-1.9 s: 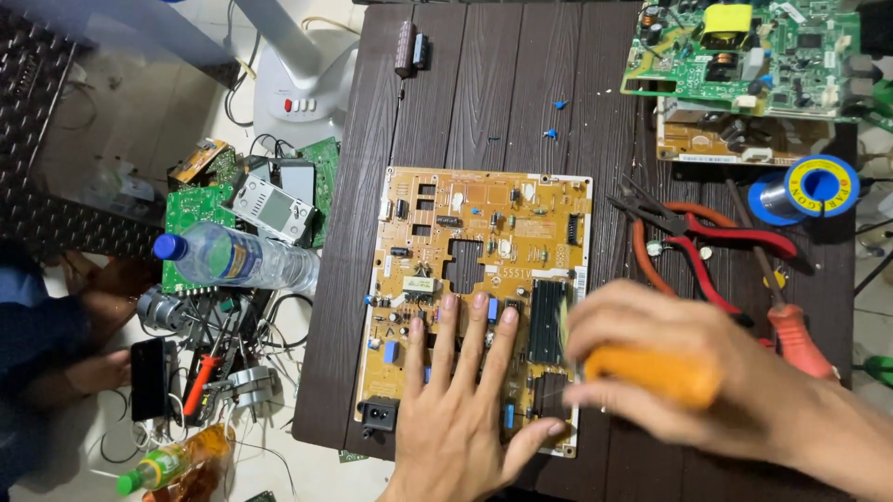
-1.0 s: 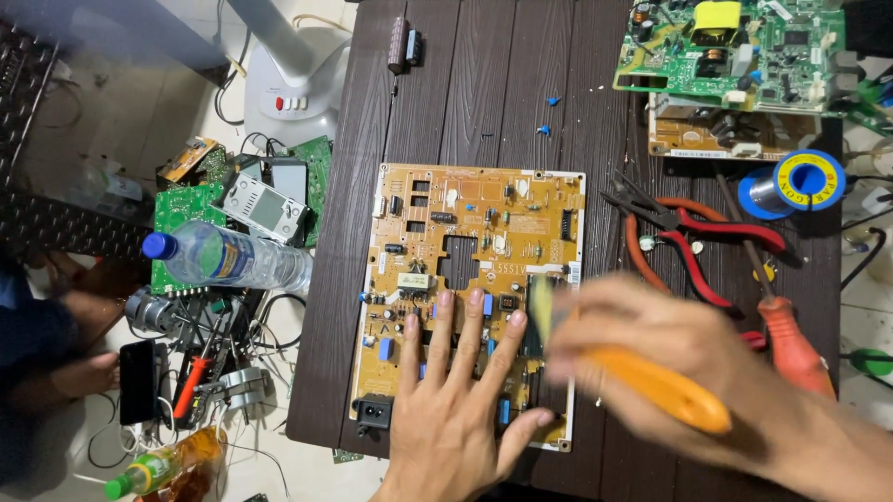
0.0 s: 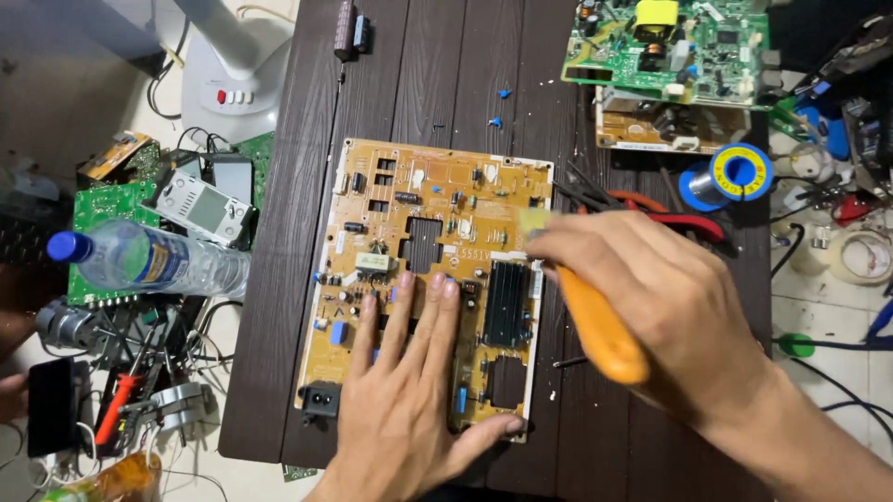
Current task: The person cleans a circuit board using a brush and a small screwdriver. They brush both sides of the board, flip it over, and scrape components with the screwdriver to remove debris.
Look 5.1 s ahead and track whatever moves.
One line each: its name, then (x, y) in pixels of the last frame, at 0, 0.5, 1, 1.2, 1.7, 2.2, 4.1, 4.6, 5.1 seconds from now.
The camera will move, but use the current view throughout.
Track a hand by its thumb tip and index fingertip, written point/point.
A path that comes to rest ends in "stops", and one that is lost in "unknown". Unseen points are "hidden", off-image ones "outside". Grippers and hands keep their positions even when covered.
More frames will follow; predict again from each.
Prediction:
orange-handled paintbrush: (580, 296) (569, 282) (642, 246) (565, 416) (625, 414) (565, 366) stops
red needle-nose pliers: (666, 220) (666, 220) (666, 220) (666, 220) (666, 220) (666, 220) hidden hidden (871, 212)
left hand: (527, 423)/(449, 287) (622, 476)/(663, 468) (532, 216)/(515, 215) (535, 232)/(518, 198) (524, 245)/(524, 196) (531, 241)/(526, 195) (521, 233)/(523, 198) stops
right hand: (545, 279)/(528, 257) (535, 295)/(534, 279) (563, 264)/(553, 250) (540, 413)/(518, 364) (591, 418)/(568, 374) (656, 278)/(648, 217) unknown

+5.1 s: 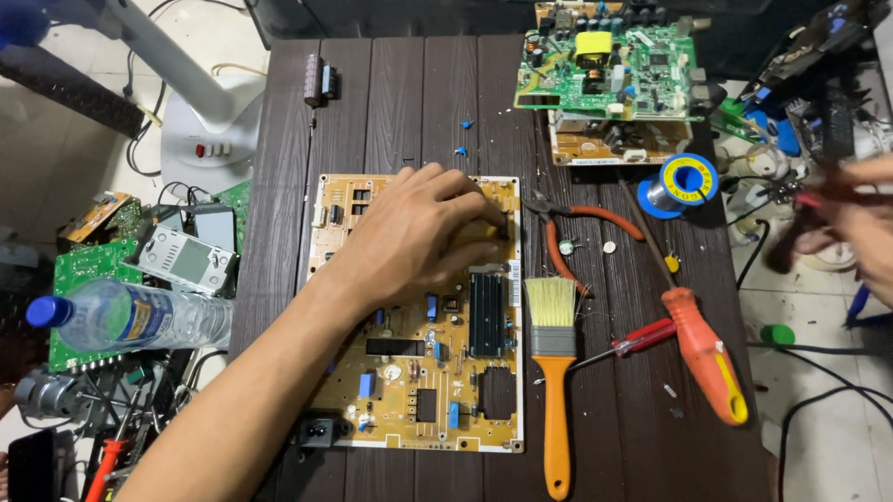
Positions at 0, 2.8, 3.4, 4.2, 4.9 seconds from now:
red needle-nose pliers: (816, 206) (805, 211) hidden hidden (817, 250)
left hand: (501, 255)/(496, 225) (490, 239)/(498, 205) (450, 181)/(444, 155) (499, 263)/(494, 159) (477, 221)/(447, 126)
right hand: (820, 201)/(833, 169) (862, 103)/(792, 133) (683, 338)/(649, 286) (647, 217)/(637, 241) (826, 293)/(802, 262)

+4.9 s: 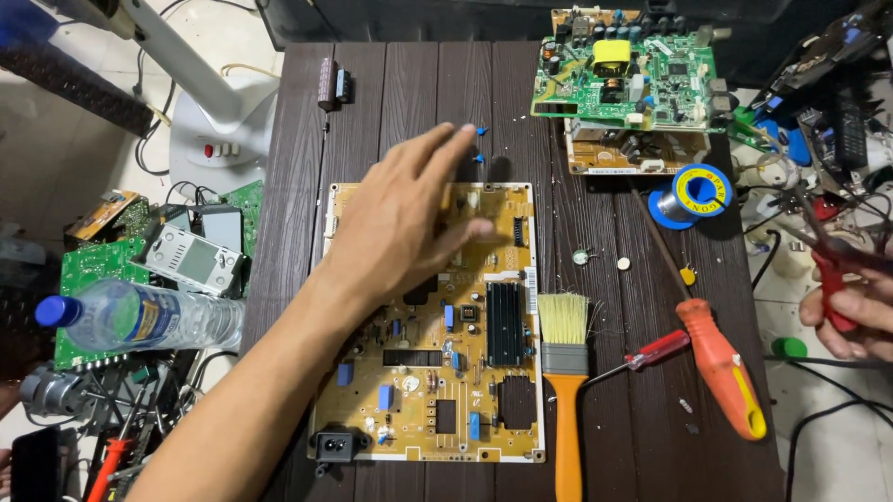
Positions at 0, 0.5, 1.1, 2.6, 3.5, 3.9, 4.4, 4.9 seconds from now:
orange-handled paintbrush: (567, 396) (567, 396) (567, 396) (567, 396) (618, 356) (499, 352) (492, 385) (516, 336)
red needle-nose pliers: (833, 258) (701, 226) (486, 178) (445, 160) stops
left hand: (495, 225)/(468, 128) (418, 180)/(423, 152) (435, 181)/(454, 132) (448, 177)/(440, 165) (488, 231)/(471, 207) (464, 209)/(475, 206) (468, 201)/(458, 211) (473, 209)/(462, 211)
right hand: (842, 301)/(817, 269) (730, 245)/(715, 210) (519, 186)/(510, 168) unknown

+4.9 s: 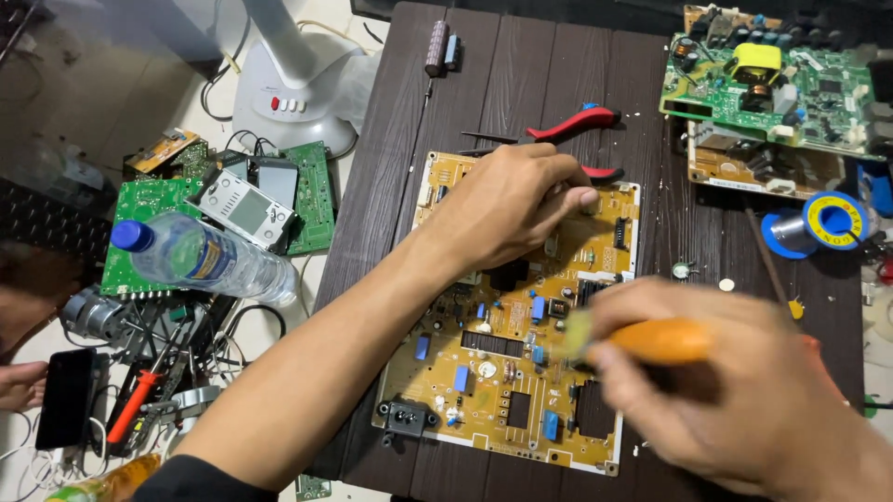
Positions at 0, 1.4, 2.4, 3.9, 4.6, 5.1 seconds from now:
orange-handled paintbrush: (638, 339) (642, 272) stops
small red screwdriver: hidden (627, 357) (605, 368) (551, 347) (557, 343) (605, 289)
right hand: (599, 355)/(594, 347) (644, 370)/(618, 341) (644, 371)/(585, 348) (565, 346)/(532, 333) (567, 343)/(553, 336) (586, 313)/(576, 310)

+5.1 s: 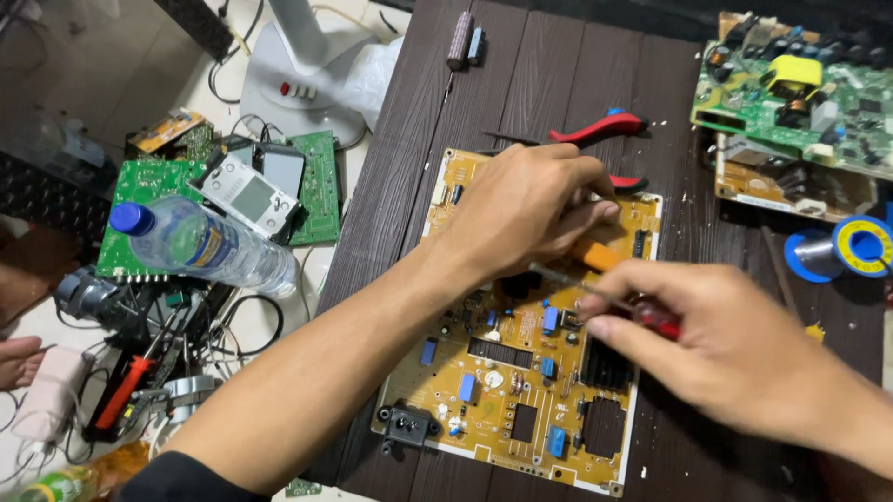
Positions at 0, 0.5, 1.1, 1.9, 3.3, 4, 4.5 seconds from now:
small red screwdriver: (621, 304) (761, 224) (768, 249) (717, 268) (700, 272) (716, 273) (691, 284)
tiny dark electronic component: hidden (682, 245) (679, 257) (672, 266) (671, 264) (663, 276) hidden
left hand: (615, 209)/(603, 197) (681, 262)/(679, 247) (673, 262)/(662, 264) (676, 274)/(670, 268) (668, 263)/(657, 266) (675, 273)/(659, 276) (670, 283)/(653, 282)
right hand: (599, 328)/(588, 323) (697, 255)/(718, 222) (703, 266)/(743, 250) (682, 274)/(680, 271) (672, 278)/(681, 266) (664, 284)/(678, 275) (667, 298)/(674, 287)

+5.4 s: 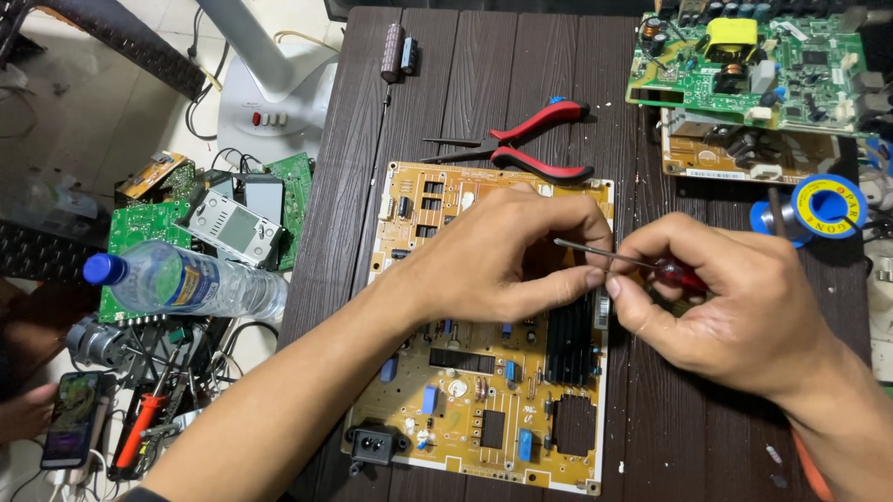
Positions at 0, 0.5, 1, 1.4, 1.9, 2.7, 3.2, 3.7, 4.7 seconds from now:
small red screwdriver: (639, 261) (646, 262) (626, 272) (624, 272) (621, 274) (635, 261) (631, 268) (623, 275) (656, 254)
tiny dark electronic component: hidden (606, 266) hidden hidden hidden (604, 261) hidden hidden (616, 249)
left hand: (601, 278)/(593, 274) (601, 268)/(591, 262) (581, 283)/(581, 262) (574, 287)/(578, 261) (571, 287)/(572, 265) (595, 269)/(585, 257) (584, 280)/(584, 262) (578, 277)/(569, 265) (613, 256)/(610, 232)
right hand: (618, 281)/(625, 272) (620, 271)/(624, 256) (617, 279)/(616, 260) (618, 279)/(614, 260) (615, 284)/(610, 266) (620, 266)/(620, 245) (621, 275)/(616, 251) (614, 276)/(608, 262) (633, 256)/(637, 244)

